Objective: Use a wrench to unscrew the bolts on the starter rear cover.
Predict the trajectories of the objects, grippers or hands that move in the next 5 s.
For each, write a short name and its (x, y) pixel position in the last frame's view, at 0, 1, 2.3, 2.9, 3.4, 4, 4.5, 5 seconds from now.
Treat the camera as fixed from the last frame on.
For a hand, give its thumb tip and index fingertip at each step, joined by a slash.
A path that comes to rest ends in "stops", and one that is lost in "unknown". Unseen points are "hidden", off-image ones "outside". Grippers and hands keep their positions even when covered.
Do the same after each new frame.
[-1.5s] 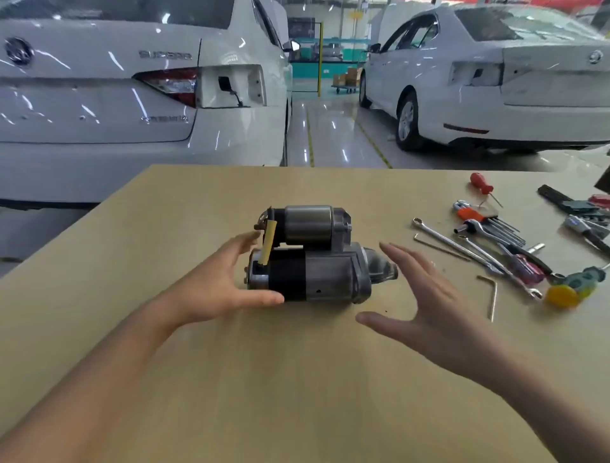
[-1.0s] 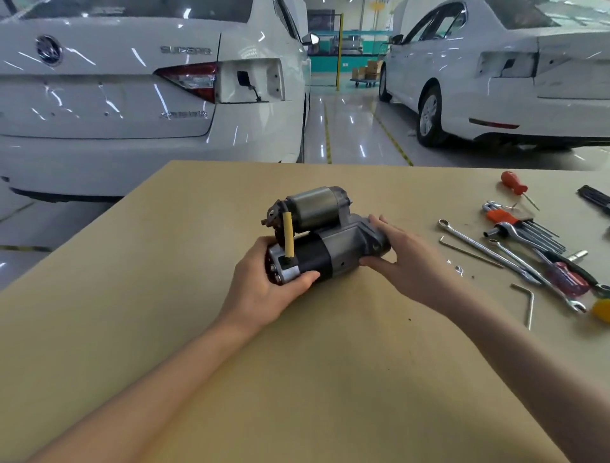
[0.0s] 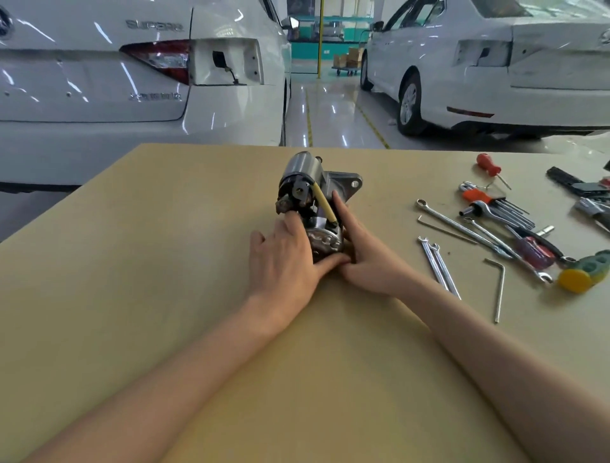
starter motor: (317, 202) (318, 206) (319, 208) (317, 206) (318, 203) (303, 203) (268, 206) (269, 206)
small silver combination wrench: (447, 273) (447, 273) (445, 260) (420, 187) (392, 200) (347, 197) (288, 190) (325, 197)
left hand: (345, 250)/(291, 221) (328, 250)/(311, 217) (323, 255)/(320, 225) (334, 248)/(322, 230) (326, 153)/(298, 132) (300, 159)/(292, 172) (246, 180)/(255, 193) (272, 240)/(269, 192)
right hand: (345, 266)/(331, 193) (450, 264)/(458, 268) (436, 256)/(458, 255) (418, 184)/(410, 192) (392, 217)/(377, 197) (286, 240)/(324, 200) (265, 254)/(286, 194) (345, 212)/(335, 177)

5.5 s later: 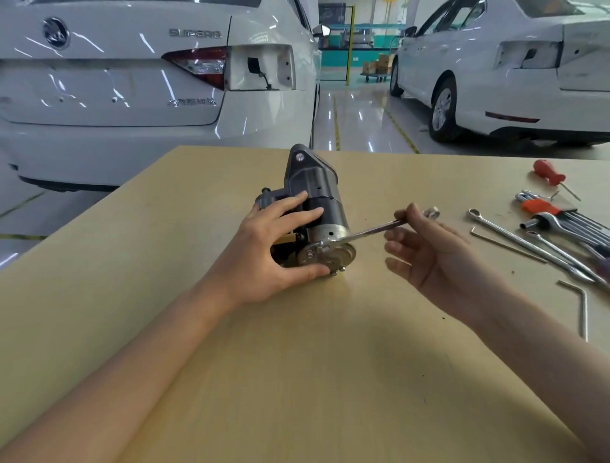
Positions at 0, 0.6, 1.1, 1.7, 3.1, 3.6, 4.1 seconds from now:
starter motor: (311, 210) (313, 210) (311, 210) (310, 207) (309, 190) (311, 208) (312, 209)
small silver combination wrench: (381, 228) (379, 246) (375, 246) (374, 242) (256, 224) (384, 249) (379, 259)
left hand: (330, 268)/(321, 206) (329, 257)/(322, 208) (325, 254)/(320, 206) (325, 256)/(330, 212) (308, 258)/(309, 217) (331, 263)/(329, 207) (330, 259)/(328, 212)
right hand: (407, 209)/(395, 219) (397, 232)/(390, 241) (391, 232)/(382, 245) (377, 235)/(376, 239) (267, 234)/(256, 228) (389, 237)/(384, 247) (378, 250)/(376, 255)

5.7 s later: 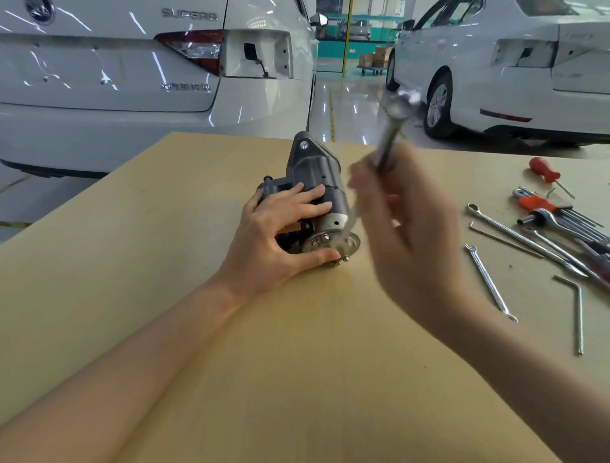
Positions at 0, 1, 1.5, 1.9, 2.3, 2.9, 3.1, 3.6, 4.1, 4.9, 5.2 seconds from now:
starter motor: (314, 199) (314, 198) (314, 197) (314, 197) (315, 197) (313, 181) (314, 198) stops
small silver combination wrench: (378, 164) (401, 217) (383, 235) (375, 245) (383, 225) (270, 211) (396, 203) (375, 246) (381, 231) (399, 214) (374, 248)
left hand: (341, 253)/(329, 200) (339, 259)/(332, 201) (341, 263)/(333, 202) (336, 251)/(332, 201) (338, 245)/(331, 203) (323, 244)/(321, 201) (339, 253)/(332, 199) (338, 254)/(331, 201) (338, 247)/(330, 202) (335, 257)/(326, 190) (337, 260)/(329, 197)
right hand: (349, 175)/(344, 200) (394, 218)/(385, 217) (384, 223)/(374, 231) (375, 238)/(366, 239) (382, 214)/(369, 225) (279, 226)/(278, 229) (398, 187)/(387, 204) (373, 237)/(364, 239) (379, 217)/(365, 225) (393, 203)/(383, 214) (369, 240)/(364, 240)

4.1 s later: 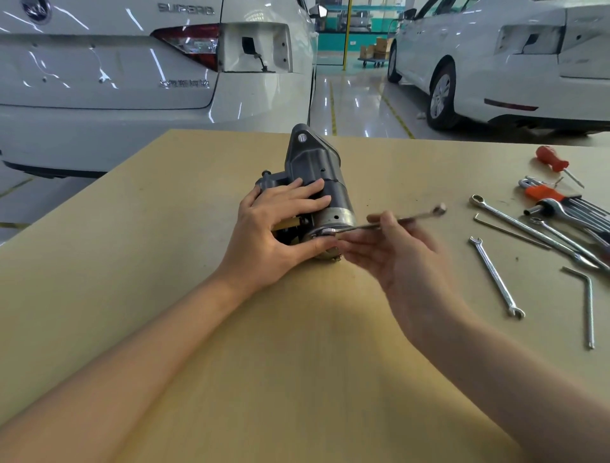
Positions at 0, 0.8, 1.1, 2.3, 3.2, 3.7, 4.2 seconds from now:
starter motor: (312, 191) (312, 191) (311, 191) (309, 173) (310, 190) (308, 173) (310, 191)
small silver combination wrench: (380, 224) (398, 206) (374, 242) (280, 191) (369, 243) (287, 184) (372, 191)
left hand: (337, 241)/(329, 196) (334, 251)/(324, 184) (335, 254)/(327, 191) (319, 248)/(316, 198) (329, 242)/(324, 191) (319, 236)/(315, 204) (329, 246)/(326, 187)
right hand: (378, 210)/(364, 218) (392, 195)/(382, 207) (369, 234)/(363, 234) (283, 210)/(287, 214) (363, 235)/(356, 234) (294, 200)/(300, 213) (359, 179)/(347, 203)

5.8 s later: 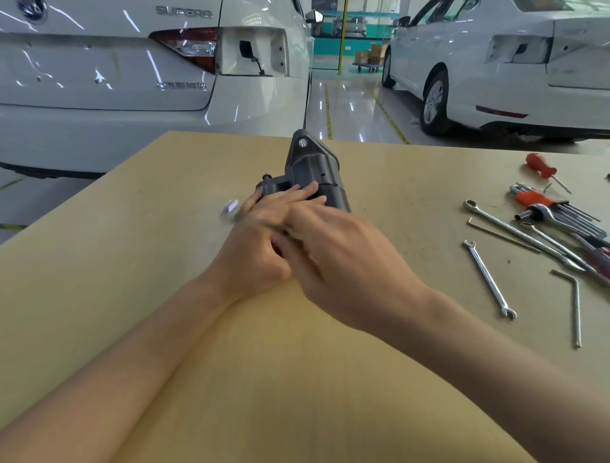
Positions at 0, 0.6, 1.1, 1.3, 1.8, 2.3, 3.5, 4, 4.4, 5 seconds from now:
small silver combination wrench: (268, 224) (373, 243) (381, 214) (274, 212) (388, 222) (375, 242) (375, 195) (374, 248) (380, 236) (277, 217)
left hand: (310, 252)/(320, 200) (337, 257)/(327, 193) (333, 245)/(327, 193) (320, 238)/(326, 198) (333, 255)/(326, 192) (336, 249)/(327, 193) (333, 253)/(325, 194) (338, 254)/(327, 191) (331, 246)/(325, 193) (312, 246)/(323, 198)
right hand: (280, 232)/(282, 239) (364, 235)/(359, 236) (367, 206)/(352, 219) (285, 218)/(291, 225) (376, 210)/(365, 227) (363, 234)/(358, 235) (358, 183)/(349, 214) (365, 235)/(356, 239) (367, 220)/(352, 228) (286, 221)/(292, 226)

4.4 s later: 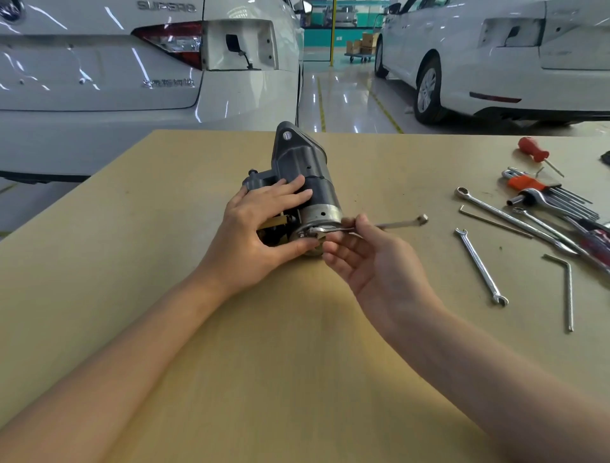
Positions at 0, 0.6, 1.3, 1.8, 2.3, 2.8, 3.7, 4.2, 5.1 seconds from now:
small silver combination wrench: (367, 227) (258, 213) (360, 237) (358, 197) (259, 208) (366, 238) (367, 212) (244, 224) (367, 232)
left hand: (317, 240)/(310, 186) (300, 241)/(309, 192) (322, 245)/(312, 187) (321, 238)/(312, 186) (302, 243)/(308, 194) (323, 253)/(311, 188) (314, 239)/(310, 187) (303, 226)/(313, 188) (319, 240)/(313, 186)
right hand: (353, 212)/(337, 221) (267, 216)/(275, 221) (350, 226)/(340, 228) (338, 197)/(324, 214) (268, 216)/(281, 225) (347, 229)/(341, 231) (344, 206)/(335, 214) (269, 221)/(269, 218) (345, 225)/(338, 225)

